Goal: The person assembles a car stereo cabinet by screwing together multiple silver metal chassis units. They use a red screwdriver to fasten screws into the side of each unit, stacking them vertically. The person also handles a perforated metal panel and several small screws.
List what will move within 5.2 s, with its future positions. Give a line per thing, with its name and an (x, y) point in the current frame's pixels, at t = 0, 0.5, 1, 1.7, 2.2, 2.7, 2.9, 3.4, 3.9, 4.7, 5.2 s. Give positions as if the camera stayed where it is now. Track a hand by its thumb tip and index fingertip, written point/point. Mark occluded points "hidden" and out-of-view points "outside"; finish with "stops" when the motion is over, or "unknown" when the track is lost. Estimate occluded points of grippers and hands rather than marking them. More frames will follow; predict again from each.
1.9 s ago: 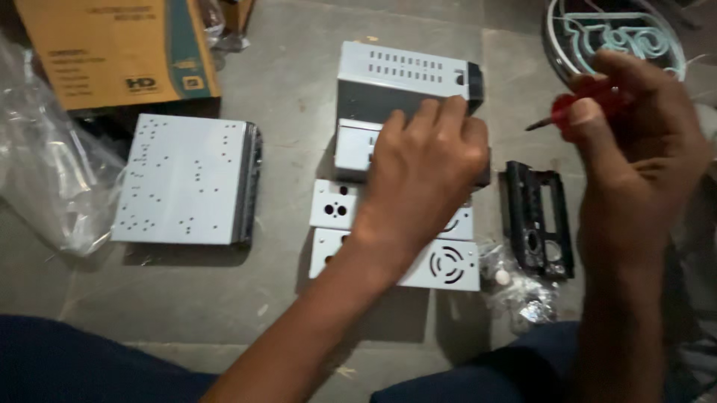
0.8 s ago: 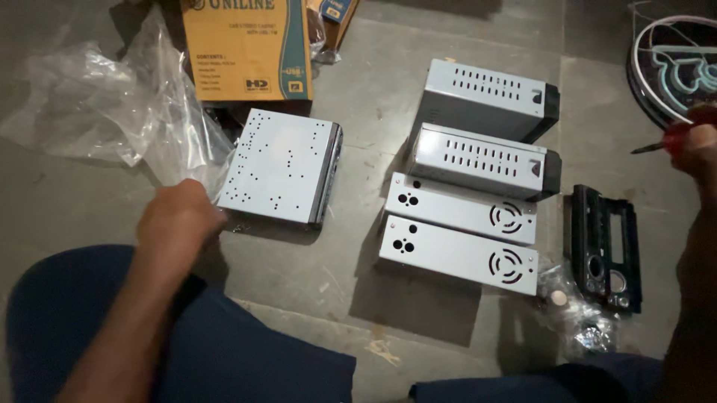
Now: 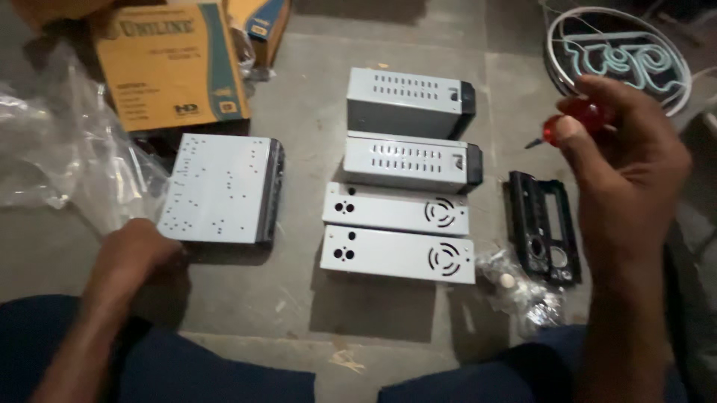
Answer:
red-handled screwdriver: (560, 128) (556, 127) (547, 131) (497, 184) (502, 175) (508, 166) (516, 165) (538, 164) (551, 174) (579, 194) (543, 210)
silver vented metal chassis: (407, 161) (407, 161) (407, 161) (403, 156) (423, 133) (415, 120) (403, 107) (419, 119) (396, 106) (479, 139) (468, 167)
black plastic stereo front panel: (474, 166) (474, 166) (474, 166) (471, 159) (513, 135) (520, 119) (541, 120) (527, 124) (566, 188) (560, 192) (560, 192)
left hand: (183, 244)/(168, 249) (186, 171)/(164, 173) (399, 183)/(391, 153) (371, 183)/(352, 127) (366, 165)/(356, 89) (371, 152)/(350, 72) (364, 143)/(355, 81) (375, 154)/(353, 81) (355, 143)/(348, 95) (412, 164)/(426, 90) (445, 179)/(484, 113)
right hand: (568, 124)/(578, 93) (562, 117)/(579, 103) (560, 110)/(566, 108) (457, 193)/(470, 149) (479, 188)/(501, 107) (493, 178)/(494, 142) (508, 166)/(511, 130) (522, 176)/(521, 129) (556, 188)/(574, 179) (542, 218)/(547, 122) (496, 231)/(509, 131)

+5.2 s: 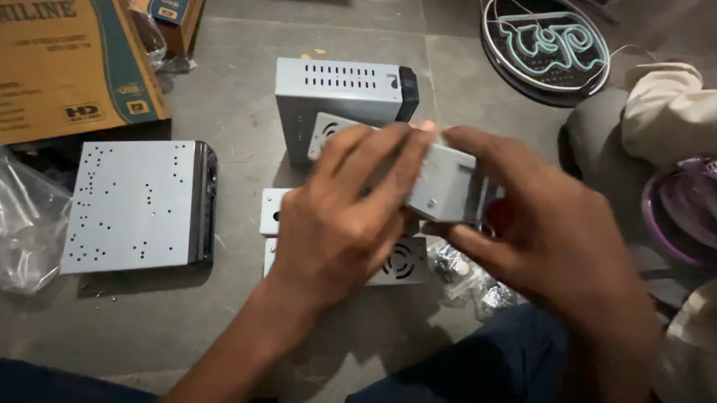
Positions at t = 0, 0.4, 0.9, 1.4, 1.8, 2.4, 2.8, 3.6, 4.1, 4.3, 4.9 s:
red-handled screwdriver: (499, 215) (614, 198) (527, 185) (454, 175) (438, 197) hidden hidden hidden hidden hidden (443, 66)
silver vented metal chassis: (420, 174) (506, 164) (515, 117) (368, 146) (356, 169) stops
silver vented metal chassis: (339, 90) (339, 90) (339, 90) (339, 90) (339, 90) (339, 90) (348, 83) outside (349, 97) (339, 81) (348, 89)
left hand: (397, 187)/(434, 117) (367, 156)/(373, 111) (347, 141)/(345, 114) (293, 119)/(285, 177) (288, 155)/(275, 182) (313, 93)/(268, 61) (277, 66)/(308, 109) (305, 90)/outside (341, 120)/(318, 55) (337, 118)/(332, 73) (343, 126)/(339, 87)
right hand: (453, 238)/(461, 131) (548, 196)/(568, 167) (553, 166)/(561, 131) (433, 163)/(419, 140) (432, 148)/(411, 158) (481, 100)/(475, 83) (432, 78)/(421, 124) (410, 95)/(415, 76) (415, 153)/(420, 150) (445, 134)/(446, 129) (441, 83)/(444, 42)

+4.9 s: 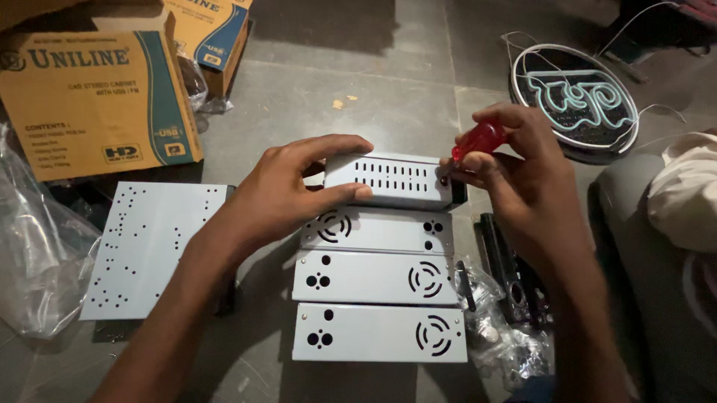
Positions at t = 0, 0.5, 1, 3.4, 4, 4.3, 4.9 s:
red-handled screwdriver: (474, 143) (474, 146) (480, 148) (470, 165) (463, 161) stops
silver vented metal chassis: (388, 181) (387, 184) (388, 184) hidden (384, 191) (383, 194) (378, 194)
right hand: (471, 160)/(475, 121) (470, 162)/(474, 125) (474, 165)/(480, 135) (449, 187)/(443, 129) (452, 177)/(448, 133) (447, 178)/(436, 137) (450, 175)/(443, 138)

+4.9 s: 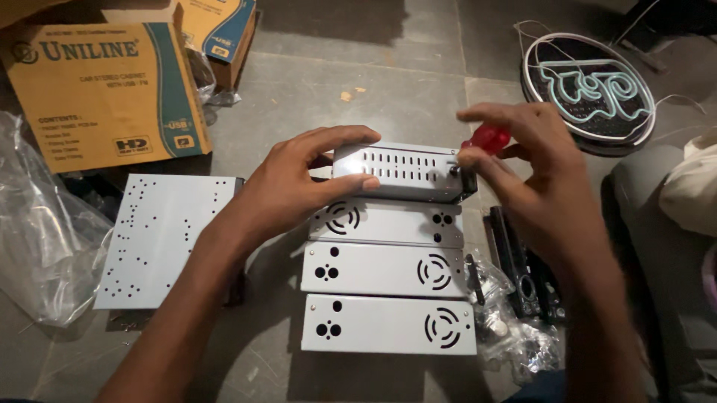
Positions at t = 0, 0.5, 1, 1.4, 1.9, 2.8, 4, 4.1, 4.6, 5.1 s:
red-handled screwdriver: (484, 142) (477, 143) (474, 138) (469, 147) (469, 144) (484, 127) (479, 117) (466, 119) (475, 119) (465, 119)
left hand: (376, 187)/(374, 141) (380, 180)/(374, 133) (418, 186)/(418, 143) (439, 183)/(441, 154) (435, 176)/(437, 159) (439, 158)/(426, 159) (435, 167)/(427, 161) stops
right hand: (469, 158)/(461, 120) (468, 157)/(455, 115) (462, 159)/(458, 116) (472, 162)/(460, 123) (461, 161)/(456, 119) (475, 129)/(487, 94) (459, 122)/(465, 82) (458, 127)/(454, 82) (456, 131)/(458, 92) (456, 118)/(457, 78)

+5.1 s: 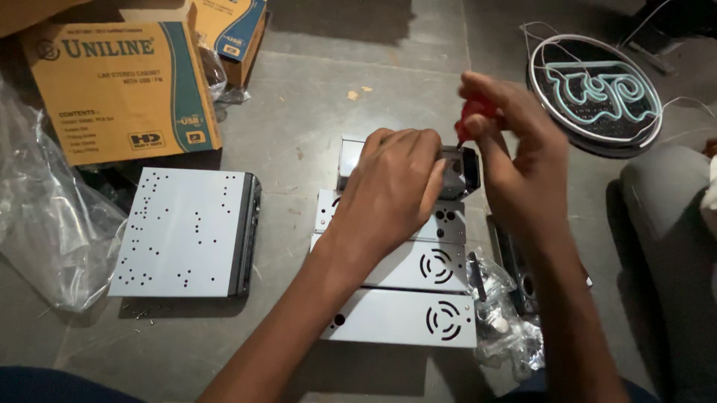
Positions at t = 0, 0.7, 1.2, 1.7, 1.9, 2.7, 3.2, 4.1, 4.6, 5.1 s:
red-handled screwdriver: (472, 119) (485, 121) (483, 124) (486, 130) (491, 128) (483, 122) (495, 123) (487, 125) (485, 119) (484, 126)
right hand: (463, 117)/(465, 79) (475, 130)/(481, 94) (468, 134)/(472, 100) (481, 135)/(474, 104) (474, 134)/(471, 106) (478, 132)/(475, 95) (476, 130)/(480, 108) (480, 136)/(481, 99) (470, 133)/(474, 90) (484, 129)/(475, 97)

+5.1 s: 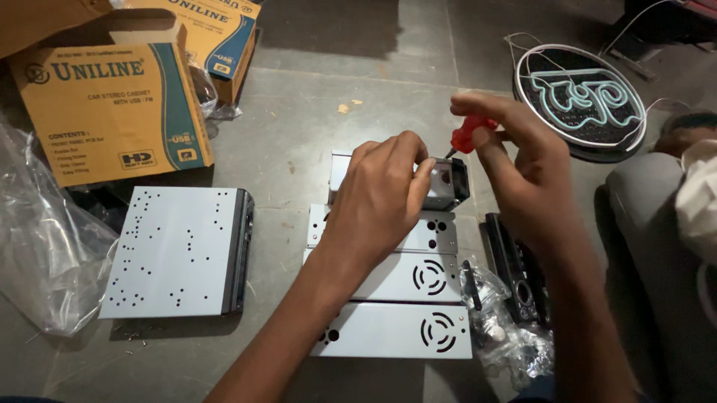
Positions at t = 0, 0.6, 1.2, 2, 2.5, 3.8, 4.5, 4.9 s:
red-handled screwdriver: (469, 134) (472, 128) (472, 127) (467, 135) (473, 132) (546, 135) (565, 138) (547, 177)
silver vented metal chassis: (392, 181) (392, 181) (392, 180) (392, 178) (383, 182) (411, 203) stops
left hand: (432, 166)/(421, 164) (433, 166)/(422, 165) (433, 166)/(424, 162) (434, 167)/(427, 161) (445, 166)/(437, 158) (121, 336)/(104, 317) (114, 320)/(101, 313) (132, 310)/(100, 313)
right hand: (469, 137)/(459, 106) (459, 140)/(461, 100) (460, 141)/(458, 105) (465, 144)/(454, 111) (471, 139)/(467, 103) (557, 123)/(552, 98) (588, 116)/(584, 91) (551, 151)/(527, 144)

